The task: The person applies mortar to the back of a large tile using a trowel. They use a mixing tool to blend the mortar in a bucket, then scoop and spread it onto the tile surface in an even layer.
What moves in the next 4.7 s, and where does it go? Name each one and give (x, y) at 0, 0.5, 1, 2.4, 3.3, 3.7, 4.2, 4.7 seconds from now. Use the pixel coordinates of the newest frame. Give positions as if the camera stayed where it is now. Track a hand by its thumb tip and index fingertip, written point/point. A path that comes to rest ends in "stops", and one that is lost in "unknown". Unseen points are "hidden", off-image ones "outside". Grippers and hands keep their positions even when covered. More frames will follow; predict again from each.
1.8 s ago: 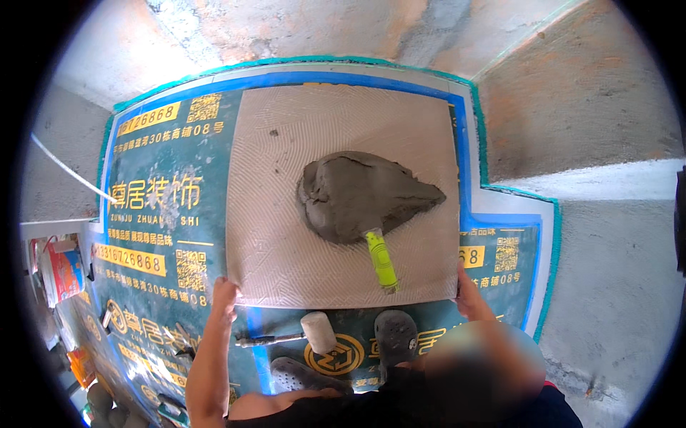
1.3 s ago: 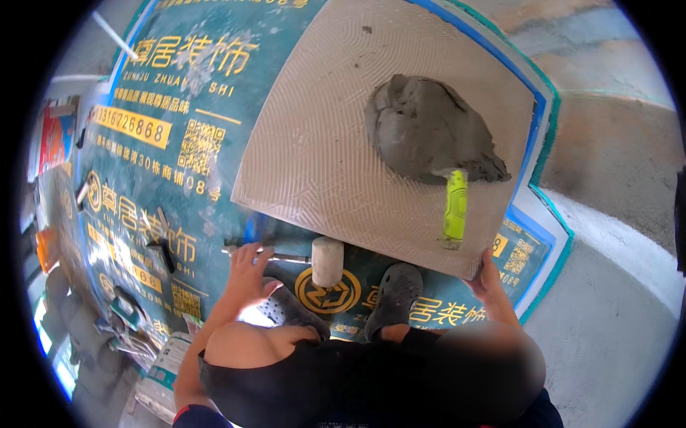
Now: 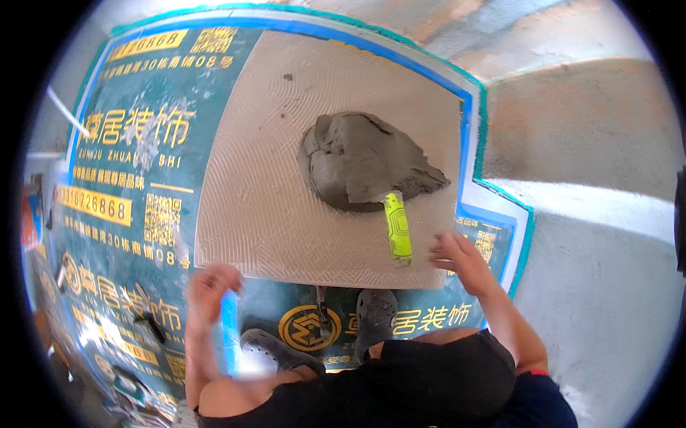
large square tile: (327, 166) (337, 164) (332, 160) (340, 169) (338, 169) (343, 169) (341, 173) (337, 161)
trowel with lime-green handle: (393, 205) (437, 172) (345, 228) (425, 136) (473, 127) (474, 139) (440, 121) (320, 177)
left hand: (232, 276)/(238, 279) (204, 202)/(212, 209) (212, 199)/(222, 203) (197, 204)/(207, 198) (191, 208)/(200, 206) (196, 204)/(205, 201) (199, 211)/(202, 204) (200, 206)/(208, 202)
right hand: (445, 238)/(433, 239) (454, 196)/(466, 203) (369, 243)/(388, 247) (436, 149)/(439, 173) (470, 141)/(472, 153) (477, 152)/(474, 164) (450, 127)/(437, 139) (354, 200)/(364, 187)

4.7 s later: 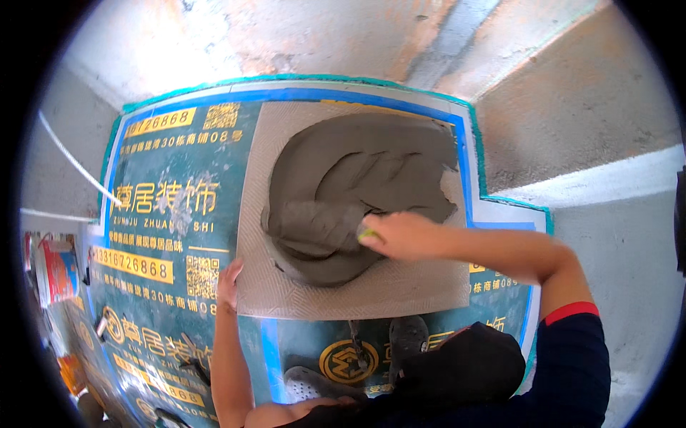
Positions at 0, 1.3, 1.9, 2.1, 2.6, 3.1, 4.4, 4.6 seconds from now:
trowel with lime-green handle: (332, 227) (317, 144) (450, 151) (462, 160) (383, 145) (343, 254) (300, 117) (279, 122)
right hand: (365, 241)/(374, 228) (331, 149)/(345, 158) (463, 154)/(457, 170) (472, 167)/(471, 180) (401, 147)/(395, 164) (384, 263)/(382, 240) (314, 101)/(321, 119) (289, 111)/(299, 128)

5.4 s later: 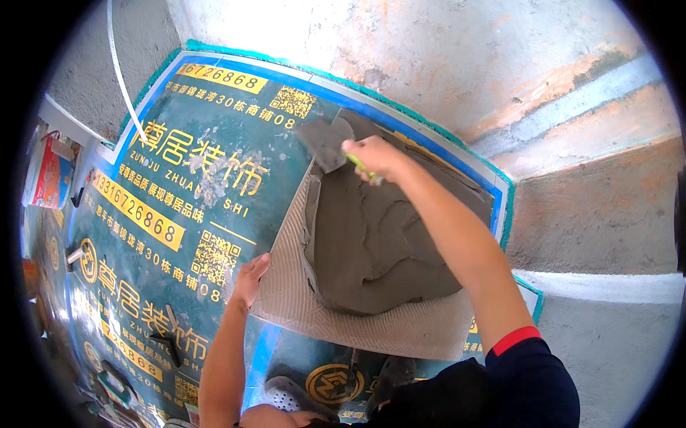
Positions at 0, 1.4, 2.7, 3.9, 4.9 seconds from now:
large square tile: (375, 238) (364, 244) (353, 259) (385, 243) (375, 247)
trowel with lime-green handle: (334, 150) (373, 147) (314, 178) (474, 279) (492, 291)
left hand: (265, 257)/(272, 259) (266, 252)/(275, 257) (261, 247)/(275, 265) (250, 247)/(260, 258) (232, 245)/(242, 254)
right hand: (345, 145)/(351, 163) (396, 141)/(396, 153) (341, 185)/(345, 174) (487, 299)/(491, 286) (493, 316)/(497, 313)

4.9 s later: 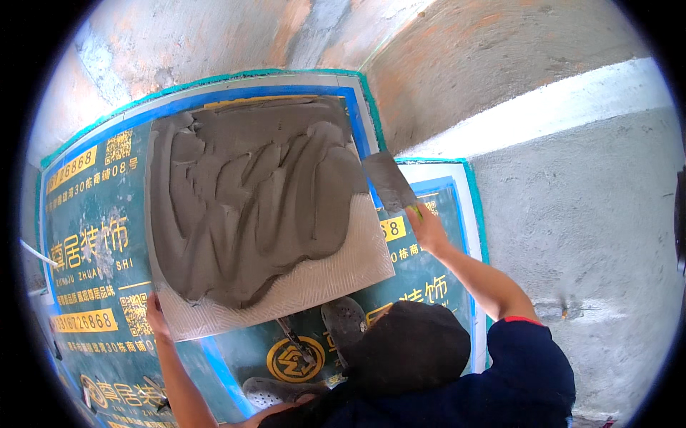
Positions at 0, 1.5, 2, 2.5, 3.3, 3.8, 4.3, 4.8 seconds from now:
large square tile: (260, 212) (259, 215) (255, 208) (252, 208) (255, 214) (246, 213) (244, 216) (251, 220)
trowel with lime-green handle: (394, 187) (360, 252) (320, 179) (289, 167) (290, 318) (254, 301) (216, 313) (242, 286)
left hand: (149, 292)/(160, 293) (148, 294)/(161, 293) (153, 293)/(163, 298) (156, 292)/(166, 292) (160, 281)/(172, 282) (160, 286)/(172, 281) (155, 289)/(168, 300) (147, 327)/(149, 328)
right hand: (408, 212)/(415, 206) (392, 241)/(390, 249) (344, 175)/(346, 184) (314, 169)/(323, 163) (319, 315)/(327, 309) (275, 290)/(292, 292) (256, 324)/(244, 299) (277, 289)/(272, 267)

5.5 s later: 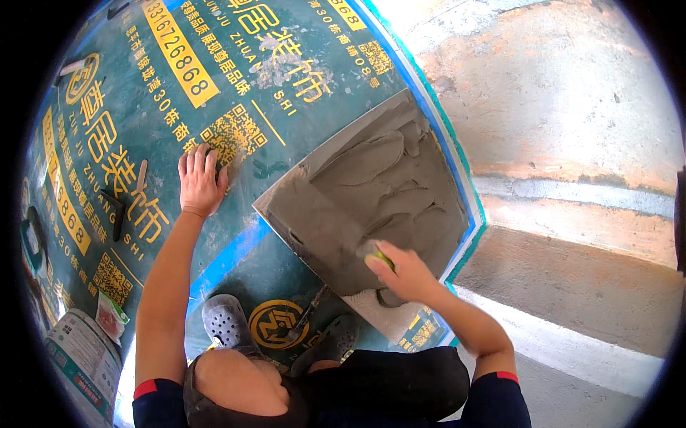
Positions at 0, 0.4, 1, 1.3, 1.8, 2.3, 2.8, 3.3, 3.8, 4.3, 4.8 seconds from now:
trowel with lime-green handle: (338, 233) (387, 121) (337, 124) (361, 252) (371, 327) (438, 293) (412, 328) (418, 342) (401, 322) (447, 273) (462, 243)
left hand: (221, 169)/(213, 152) (221, 166)/(214, 149) (223, 165)/(218, 148) (218, 169)/(216, 151) (213, 171)/(209, 151) (207, 163)/(200, 144) (206, 153)/(199, 136) (204, 153)/(196, 132) (192, 152)/(188, 122) (192, 161)/(185, 135) (159, 230)/(149, 207)
right hand: (372, 264)/(372, 266) (401, 151)/(413, 141) (355, 155)/(370, 145) (391, 292)/(393, 273) (389, 356)/(378, 364) (440, 323)/(447, 318) (430, 345)/(418, 348) (415, 367)/(410, 368) (405, 351)/(393, 351) (442, 294)/(439, 298) (465, 256)/(453, 259)

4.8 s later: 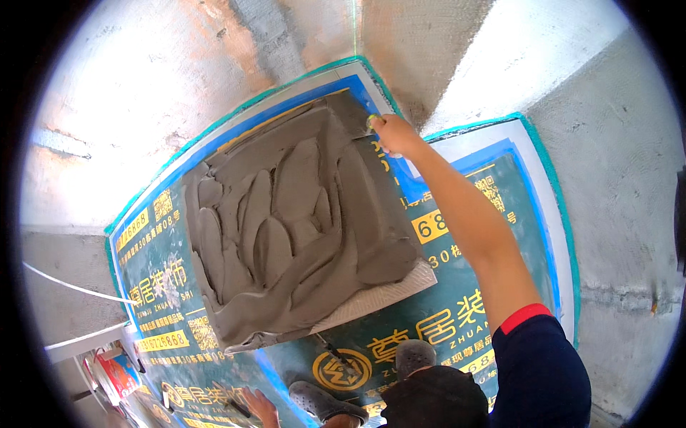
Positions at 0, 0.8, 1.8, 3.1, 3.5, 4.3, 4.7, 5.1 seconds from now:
trowel with lime-green handle: (354, 118) (355, 113) (252, 136) (229, 136) (229, 268) outside outside outside
left hand: (256, 391)/(245, 388) (280, 389)/(274, 382) (293, 402)/(291, 399) (307, 416)/(311, 413) outside outside outside unknown
right hand: (374, 117)/(379, 131) (375, 115)/(373, 120) (258, 146)/(265, 140) (242, 138)/(251, 133) (231, 252)/(234, 245) outside outside outside

